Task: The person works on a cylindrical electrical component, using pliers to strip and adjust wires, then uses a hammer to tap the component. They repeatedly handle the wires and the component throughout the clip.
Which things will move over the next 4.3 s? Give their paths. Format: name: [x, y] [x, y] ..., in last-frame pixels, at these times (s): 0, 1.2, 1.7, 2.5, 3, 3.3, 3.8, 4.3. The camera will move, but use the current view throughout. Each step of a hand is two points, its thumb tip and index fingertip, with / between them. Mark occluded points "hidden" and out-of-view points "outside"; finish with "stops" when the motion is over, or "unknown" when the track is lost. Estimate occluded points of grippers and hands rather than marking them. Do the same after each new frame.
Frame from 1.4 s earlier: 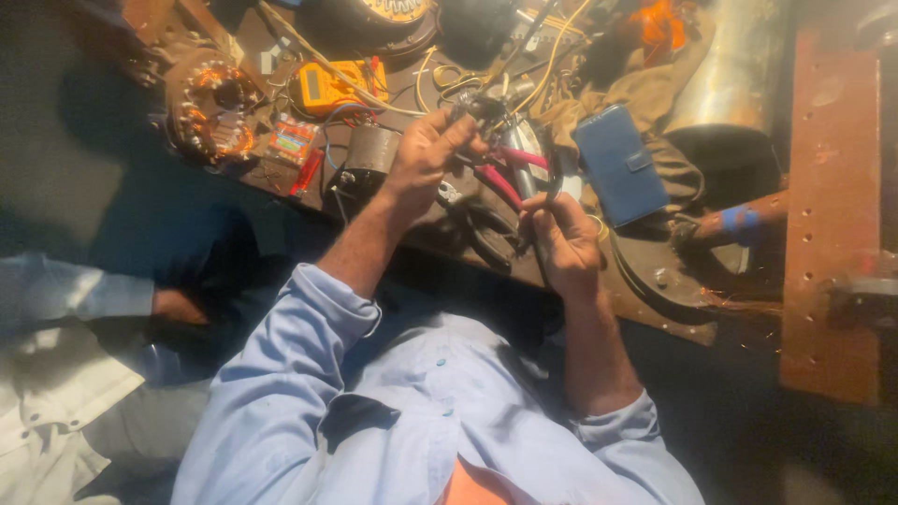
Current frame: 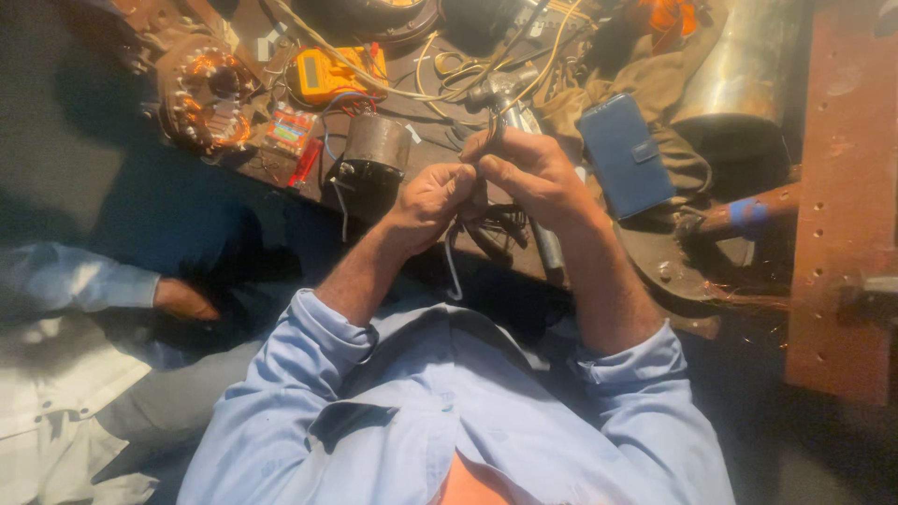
coiled dark wire bundle with white sleeves: [485, 175] [485, 159] [500, 125] [493, 100] [531, 68] [487, 80] [474, 81] [477, 94]
left hand: [463, 170]/[474, 204] [457, 172]/[486, 187] [473, 146]/[501, 162] [511, 128]/[492, 120] [502, 64]/[507, 105] [457, 77]/[479, 102] [447, 82]/[468, 108] [445, 109]/[475, 98]
right hand: [487, 165]/[471, 153] [499, 173]/[494, 147] [505, 138]/[512, 122] [501, 242]/[511, 232] [569, 196]/[635, 153] [578, 174]/[587, 151] [587, 259]/[573, 234] [525, 202]/[528, 171]

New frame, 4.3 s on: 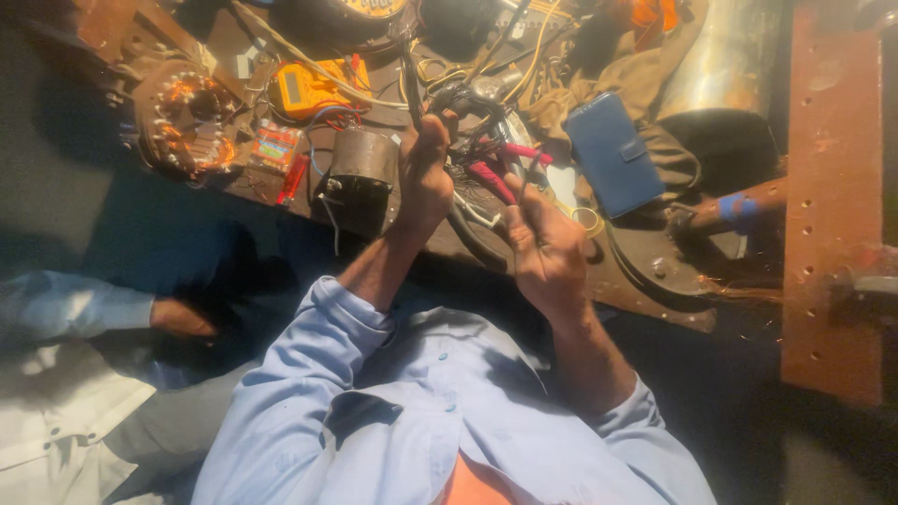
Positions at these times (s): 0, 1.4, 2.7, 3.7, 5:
coiled dark wire bundle with white sleeves: [460, 104] [491, 134] [457, 118] [504, 116] [452, 161]
left hand: [429, 120]/[458, 107] [470, 164]/[499, 141] [403, 121]/[437, 157] [457, 218]/[485, 182] [463, 197]/[474, 161]
right hand: [513, 212]/[514, 180] [509, 206]/[507, 173] [464, 203]/[465, 171] [505, 189]/[520, 176] [480, 218]/[484, 212]

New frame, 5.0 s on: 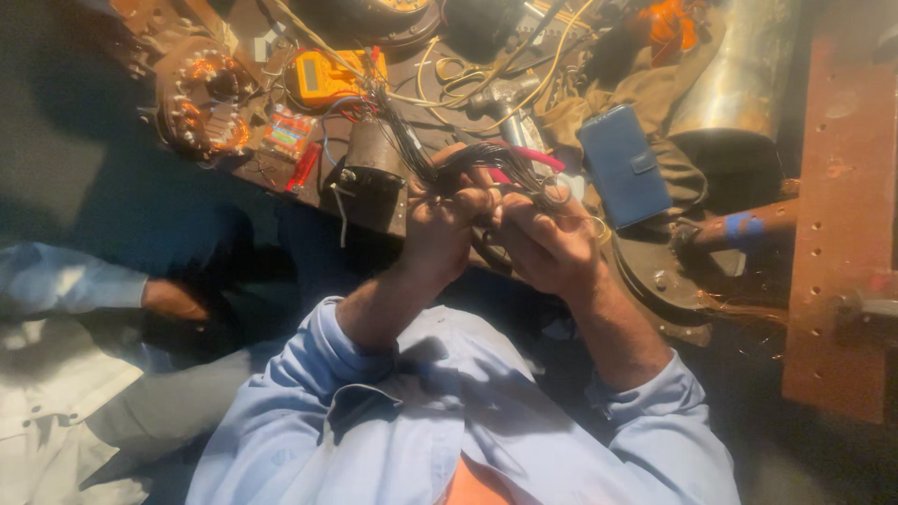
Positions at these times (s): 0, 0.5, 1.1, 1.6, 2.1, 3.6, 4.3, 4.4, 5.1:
coiled dark wire bundle with white sleeves: [474, 160] [476, 184] [492, 175] [481, 185] [460, 196] [492, 178] [509, 178] [504, 178] [518, 152]
left hand: [482, 197]/[495, 162] [489, 260]/[501, 218] [497, 237]/[513, 198] [489, 239]/[494, 229] [493, 260]/[516, 243] [479, 244]/[487, 238] [498, 254]/[497, 249] [491, 247]/[480, 238] [479, 209]/[487, 157]
right hand: [498, 218]/[503, 213] [517, 253]/[528, 236] [538, 246]/[538, 225] [531, 249]/[523, 231] [526, 259]/[523, 238] [506, 239]/[511, 201] [510, 214]/[521, 193] [505, 217]/[514, 194] [563, 214]/[576, 178]

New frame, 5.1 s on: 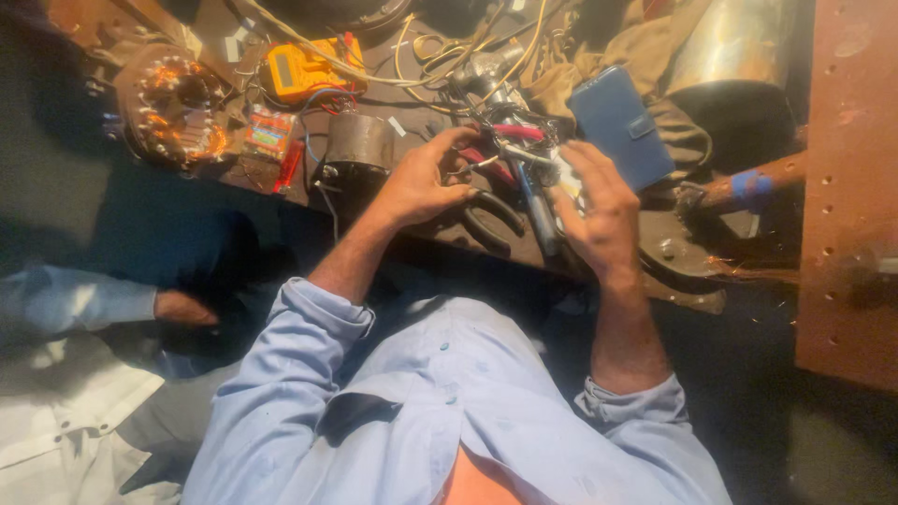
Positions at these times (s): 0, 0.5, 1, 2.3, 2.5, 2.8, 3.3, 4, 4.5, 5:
coiled dark wire bundle with white sleeves: [505, 129] [511, 127] [518, 123] [510, 126] [506, 128] [494, 137] [498, 143] [487, 168] [486, 168] [479, 172]
black-handled pliers: [483, 216] [483, 216] [483, 216] [483, 216] [483, 216] [455, 208] [474, 213] [460, 197] [466, 166] [465, 221]
brass-handled scissors: [564, 191] [565, 203] [594, 233] [593, 242] [595, 250] stops
left hand: [470, 193]/[473, 137] [479, 172]/[478, 149] [481, 152]/[482, 141] [468, 153]/[474, 144] [467, 151]/[472, 145] [455, 133]/[459, 130] [464, 132]/[466, 129] [447, 146]/[451, 145] [478, 199]/[485, 190] [437, 139]/[443, 124]
right hand: [556, 190]/[566, 151] [569, 216]/[569, 187] [611, 248]/[620, 244] [605, 276]/[612, 254] [513, 256]/[529, 234] [465, 230]/[478, 217] [492, 236]/[470, 225] [485, 203]/[470, 219] [480, 206]/[459, 214] [467, 264]/[464, 255]

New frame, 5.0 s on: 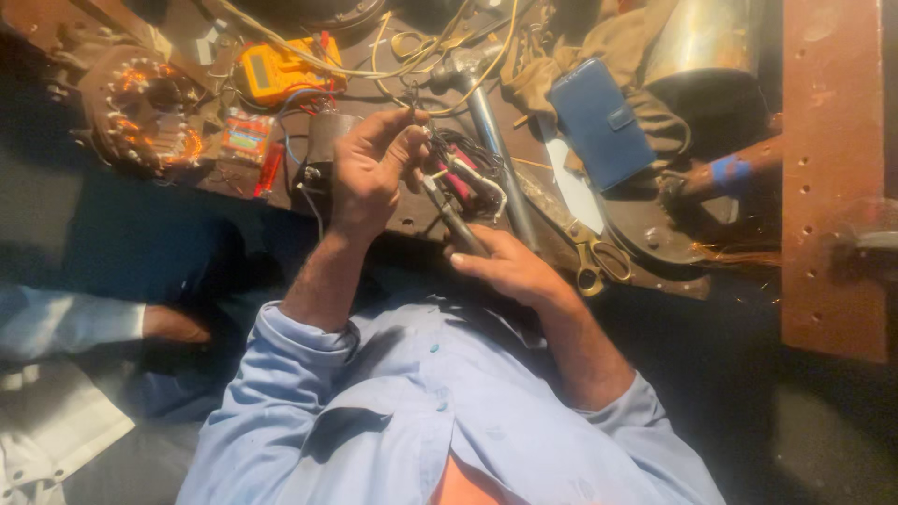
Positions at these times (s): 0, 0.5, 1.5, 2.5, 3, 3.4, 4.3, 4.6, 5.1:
coiled dark wire bundle with white sleeves: [463, 168] [440, 165] [490, 140] [419, 144] [438, 139] [442, 154] [447, 80] [432, 87] [432, 87]
black-handled pliers: [452, 217] [446, 257] [547, 183] [547, 183] hidden hidden hidden hidden hidden
steel ball-peen hammer: [494, 149] [494, 149] [494, 149] [494, 149] [494, 149] [494, 149] [494, 149] [494, 149] [462, 136]
cylindrical metal motor stator with leads: [328, 149] [328, 149] [328, 149] [328, 149] [328, 149] [328, 149] [328, 149] [339, 145] [347, 192]
left hand: [419, 135]/[425, 121] [409, 163]/[418, 145] [465, 198]/[471, 186] [392, 195]/[424, 204] [374, 241]/[382, 227] [418, 226]/[427, 206] [311, 199]/[262, 150] [374, 167]/[313, 92] [356, 235]/[305, 148]
right hand: [455, 262]/[451, 253] [458, 291]/[467, 266] [475, 219]/[479, 200] [451, 198]/[464, 158] [500, 199]/[497, 182] [512, 202]/[501, 186] [508, 156]/[497, 106] [454, 208]/[457, 177] [488, 187]/[497, 155]

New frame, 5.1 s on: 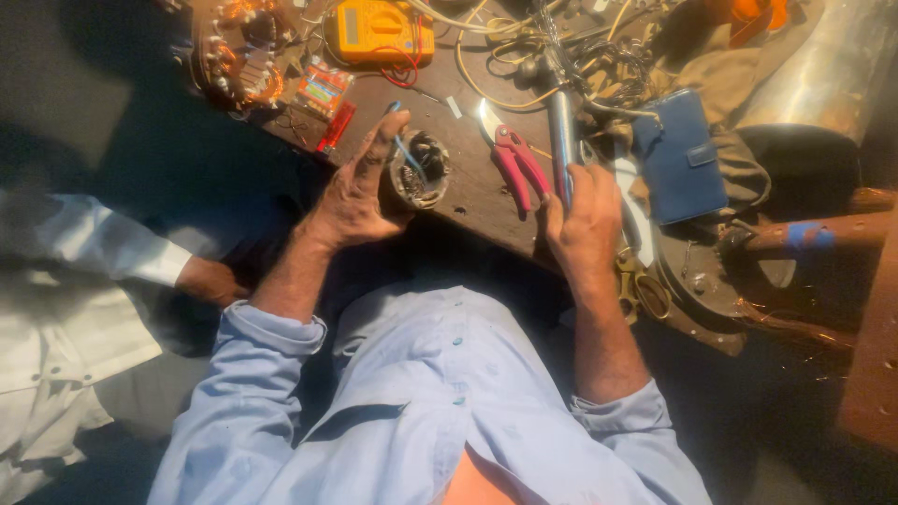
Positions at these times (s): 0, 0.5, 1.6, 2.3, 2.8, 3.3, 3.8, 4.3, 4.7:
steel ball-peen hammer: [563, 140] [561, 130] [565, 200] [581, 233] [572, 239] [621, 221] [611, 234] [626, 220] [569, 226]
cylindrical metal motor stator with leads: [417, 168] [412, 167] [472, 162] [466, 156] [468, 171] stops
left hand: [411, 212]/[392, 115] [417, 213]/[379, 109] [483, 154]/[462, 140] [468, 157]/[454, 91] [463, 159]/[448, 118] [467, 160]/[452, 126] [466, 162]/[455, 130] [465, 160]/[455, 128] [466, 156]/[457, 136]
right hand: [552, 195]/[571, 165] [556, 177]/[575, 146] [555, 208]/[582, 158] [585, 335]/[561, 250] [569, 288]/[565, 247] [625, 259]/[634, 218] [606, 263]/[620, 231] [628, 258]/[635, 219] [574, 265]/[587, 215]

